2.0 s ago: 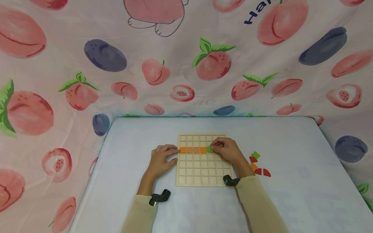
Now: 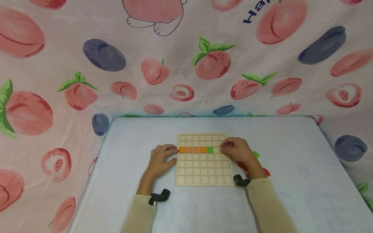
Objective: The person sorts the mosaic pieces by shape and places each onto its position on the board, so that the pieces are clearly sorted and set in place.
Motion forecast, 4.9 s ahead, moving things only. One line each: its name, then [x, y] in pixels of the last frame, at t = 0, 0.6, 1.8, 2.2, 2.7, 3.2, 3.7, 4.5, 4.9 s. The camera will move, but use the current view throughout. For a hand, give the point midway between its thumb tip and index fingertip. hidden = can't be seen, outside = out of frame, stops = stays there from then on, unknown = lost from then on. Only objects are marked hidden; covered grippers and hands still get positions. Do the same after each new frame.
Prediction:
green square tile: [256, 154] [256, 154] [255, 154] [254, 152] [246, 149] [235, 148] [224, 148] [218, 148] [217, 149]
right hand: [222, 148] [246, 147] [257, 153] [257, 151] [249, 148] [238, 147] [227, 147] [222, 146] [220, 147]

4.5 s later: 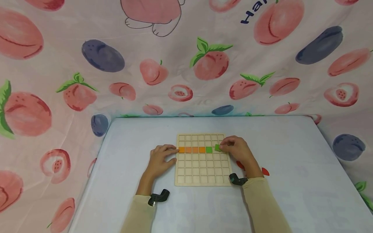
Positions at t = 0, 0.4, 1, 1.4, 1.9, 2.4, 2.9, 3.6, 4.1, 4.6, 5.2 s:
orange square tile: [252, 166] [252, 166] [252, 166] [252, 166] [252, 166] [252, 166] [252, 166] [251, 165] [248, 158] [240, 150] [228, 147]
right hand: [221, 146] [219, 147] [219, 147] [219, 148] [219, 148] [224, 147] [241, 154] [250, 165] [249, 158] [242, 149] [229, 146]

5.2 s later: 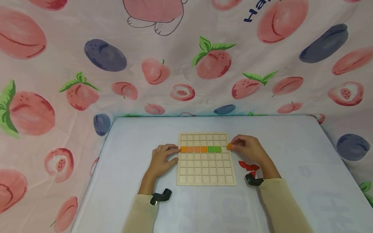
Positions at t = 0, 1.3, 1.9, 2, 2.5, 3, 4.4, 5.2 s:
red quarter-circle tile: hidden hidden hidden hidden hidden hidden [251, 152] [227, 148]
right hand: [231, 145] [225, 146] [225, 146] [225, 147] [225, 147] [227, 147] [251, 153] [226, 146]

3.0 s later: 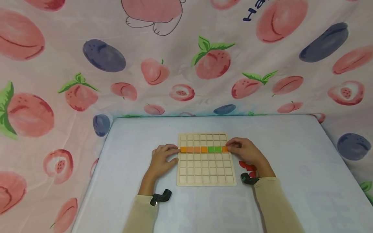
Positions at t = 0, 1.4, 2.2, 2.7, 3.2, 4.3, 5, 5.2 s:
red quarter-circle tile: hidden [251, 152] [227, 148] [206, 150] [190, 152] [184, 157] stops
right hand: [227, 147] [251, 153] [226, 146] [206, 149] [191, 152] [186, 154] stops

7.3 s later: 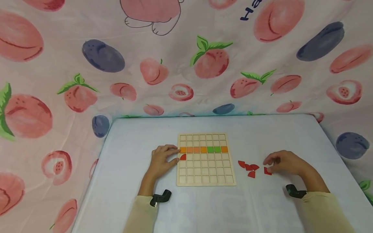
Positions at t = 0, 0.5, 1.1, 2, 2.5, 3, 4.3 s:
red quarter-circle tile: [267, 171] [265, 167] [264, 164] [232, 152] [211, 152] [197, 151] [190, 157]
right hand: [266, 167] [264, 166] [262, 163] [232, 151] [211, 152] [197, 150] [193, 154]

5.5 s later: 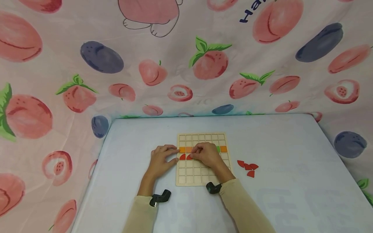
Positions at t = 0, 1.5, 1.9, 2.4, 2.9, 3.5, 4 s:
red quarter-circle tile: [241, 164] [241, 164] [240, 162] [239, 160] [226, 156] [208, 156] [200, 155]
right hand: [192, 154] [238, 160] [239, 162] [238, 160] [226, 155] [211, 154] [204, 154]

